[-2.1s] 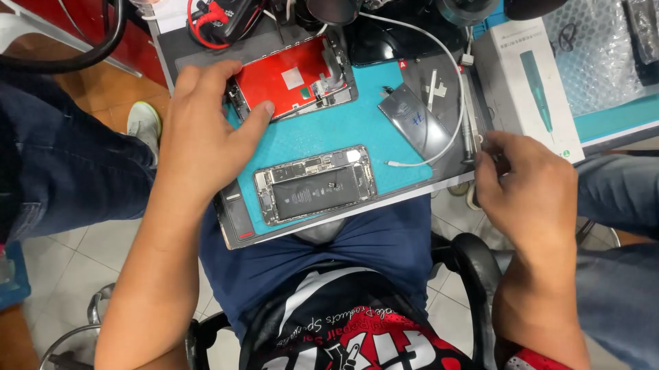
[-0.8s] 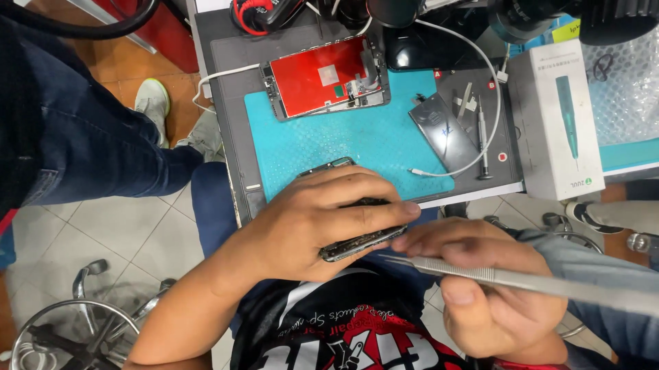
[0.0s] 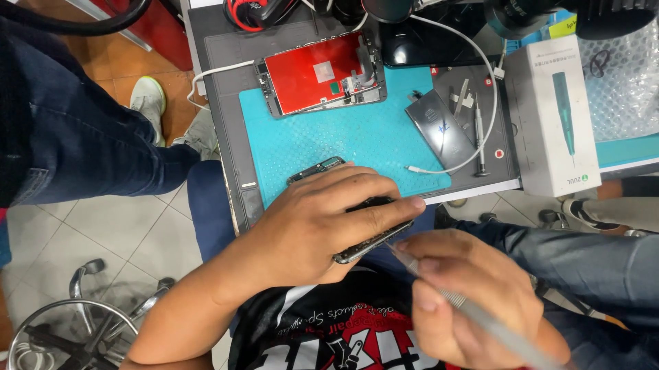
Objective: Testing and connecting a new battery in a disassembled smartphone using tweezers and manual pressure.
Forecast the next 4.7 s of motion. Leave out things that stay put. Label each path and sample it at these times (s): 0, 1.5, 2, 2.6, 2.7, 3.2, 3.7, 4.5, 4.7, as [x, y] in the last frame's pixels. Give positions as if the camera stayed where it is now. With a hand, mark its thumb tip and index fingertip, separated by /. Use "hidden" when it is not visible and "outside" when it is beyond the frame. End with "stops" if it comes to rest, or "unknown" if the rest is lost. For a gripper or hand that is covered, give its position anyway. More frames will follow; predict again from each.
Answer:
metal tweezers: [476, 313] [514, 251] [513, 310] [511, 256] [518, 264] [525, 304] [501, 315] [516, 267] [516, 269]
left hand: [369, 234]/[419, 201] [385, 239]/[412, 206] [377, 233]/[411, 204] [383, 235]/[411, 206] [385, 237]/[409, 205] [388, 244]/[407, 206] [388, 244]/[406, 205] [382, 238]/[404, 206] [382, 235]/[404, 205]
right hand: [421, 288]/[429, 272] [445, 261]/[439, 236] [436, 285]/[434, 260] [442, 266]/[437, 239] [450, 265]/[446, 241] [434, 280]/[435, 259] [437, 289]/[434, 265] [437, 268]/[425, 248] [434, 269]/[426, 248]

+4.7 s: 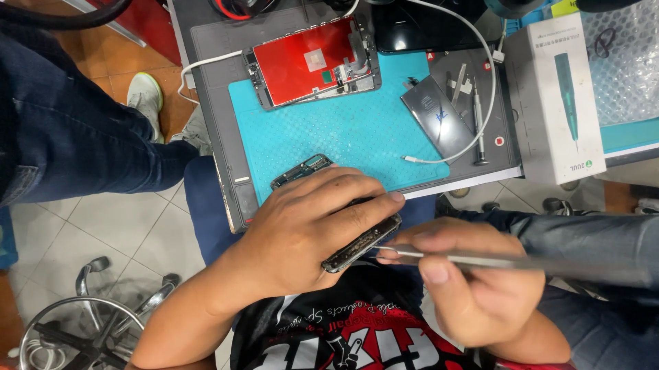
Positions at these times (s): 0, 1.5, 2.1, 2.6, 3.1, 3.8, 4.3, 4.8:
metal tweezers: [512, 263] [505, 249] [511, 279] [508, 275] [455, 325] [454, 326] [477, 322] [514, 281]
left hand: [374, 230]/[396, 199] [372, 237]/[394, 200] [371, 235]/[392, 203] [368, 234]/[392, 203] [365, 236]/[394, 201] [365, 233]/[398, 199] [373, 234]/[399, 197] [355, 253]/[394, 202]
right hand: [427, 264]/[420, 242] [428, 258]/[413, 241] [423, 271]/[418, 249] [434, 271]/[424, 250] [409, 303]/[414, 285] [407, 300]/[410, 281] [411, 289]/[417, 269] [427, 271]/[418, 253]

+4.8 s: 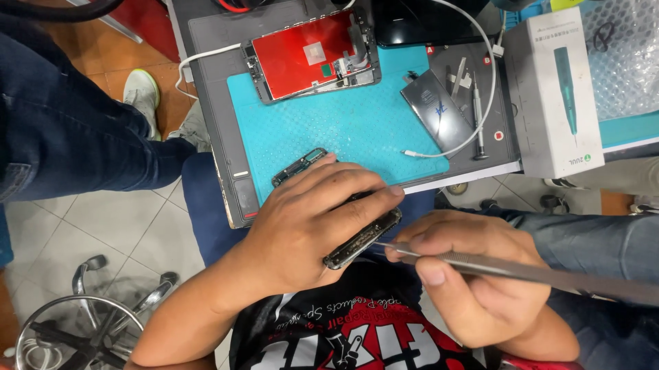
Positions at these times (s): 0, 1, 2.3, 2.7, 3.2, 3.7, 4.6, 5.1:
metal tweezers: [515, 270] [515, 278] [496, 220] [499, 301] [489, 215] [488, 312] [512, 271] [513, 273]
left hand: [355, 246]/[394, 195] [352, 252]/[395, 195] [356, 251]/[393, 199] [356, 253]/[395, 196] [352, 259]/[395, 197] [350, 260]/[395, 197] [360, 249]/[394, 197] [366, 248]/[395, 198]
right hand: [428, 261]/[419, 245] [423, 263]/[415, 248] [444, 237]/[429, 222] [422, 275]/[420, 259] [443, 236]/[425, 226] [419, 281]/[420, 264] [434, 260]/[428, 248] [424, 262]/[418, 249]

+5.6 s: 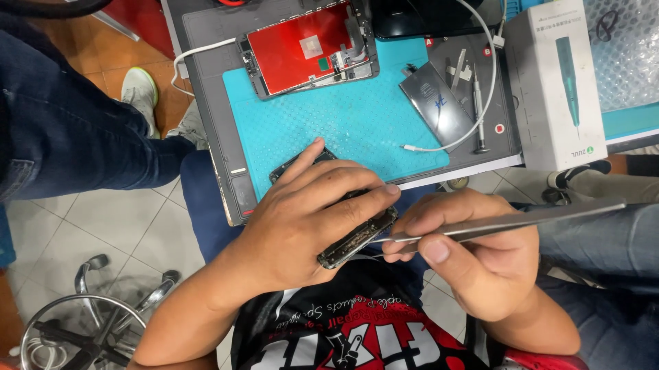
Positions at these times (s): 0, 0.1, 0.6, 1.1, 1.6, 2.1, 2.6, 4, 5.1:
metal tweezers: [498, 224] [490, 210] [484, 309] [512, 269] [498, 224] [499, 303] [500, 305] [513, 261] [514, 291]
left hand: [366, 246]/[392, 193] [365, 245]/[391, 193] [359, 247]/[392, 194] [377, 248]/[392, 195] [369, 244]/[392, 194] [352, 244]/[394, 193] [351, 247]/[395, 190] [355, 241]/[391, 192] [370, 238]/[389, 199]
right hand: [429, 241]/[415, 230] [438, 233]/[421, 225] [418, 286]/[416, 265] [419, 258]/[411, 245] [427, 240]/[413, 230] [428, 276]/[424, 257] [422, 274]/[415, 259] [424, 258]/[416, 242] [455, 290]/[445, 261]

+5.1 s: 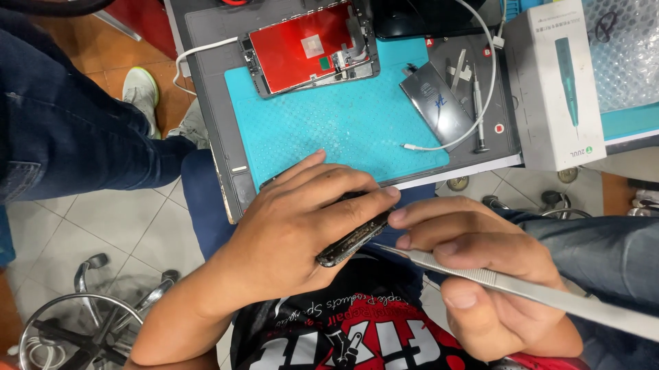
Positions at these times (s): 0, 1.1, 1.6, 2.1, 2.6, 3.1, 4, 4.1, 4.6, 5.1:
metal tweezers: [515, 286] [507, 298] [509, 300] [507, 301] [507, 301] [504, 303] [502, 278] [500, 266] [502, 308] [502, 306]
left hand: [372, 235]/[391, 197] [331, 258]/[393, 200] [342, 254]/[393, 201] [338, 258]/[392, 203] [330, 258]/[392, 204] [335, 253]/[390, 204] [374, 258]/[387, 209] [373, 257]/[385, 215] [373, 260]/[387, 206] [364, 252]/[387, 206]
right hand: [456, 285]/[447, 256] [427, 283]/[421, 261] [428, 283]/[423, 263] [424, 281]/[422, 264] [426, 280]/[424, 262] [427, 282]/[423, 266] [423, 272]/[414, 257] [424, 269]/[412, 254] [420, 290]/[419, 274] [415, 286]/[415, 270]

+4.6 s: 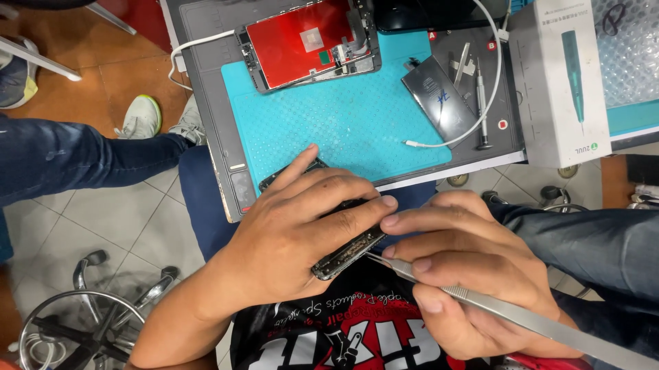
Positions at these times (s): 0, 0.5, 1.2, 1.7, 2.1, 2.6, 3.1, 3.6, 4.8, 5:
metal tweezers: [510, 311] [509, 309] [484, 314] [492, 313] [508, 278] [506, 309] [490, 321] [470, 319] [510, 322] [492, 317]
left hand: [375, 260]/[389, 205] [365, 251]/[389, 205] [376, 261]/[391, 208] [372, 257]/[390, 206] [373, 258]/[386, 213] [353, 250]/[384, 210] [365, 261]/[384, 213] [369, 265]/[385, 211] [352, 251]/[387, 209] [341, 254]/[389, 205]
right hand: [424, 293]/[423, 276] [419, 288]/[419, 272] [413, 298]/[415, 284] [415, 294]/[417, 278] [425, 275]/[419, 262] [424, 293]/[424, 281] [410, 305]/[409, 287] [419, 311]/[418, 292] [443, 306]/[441, 292] [430, 297]/[429, 282]

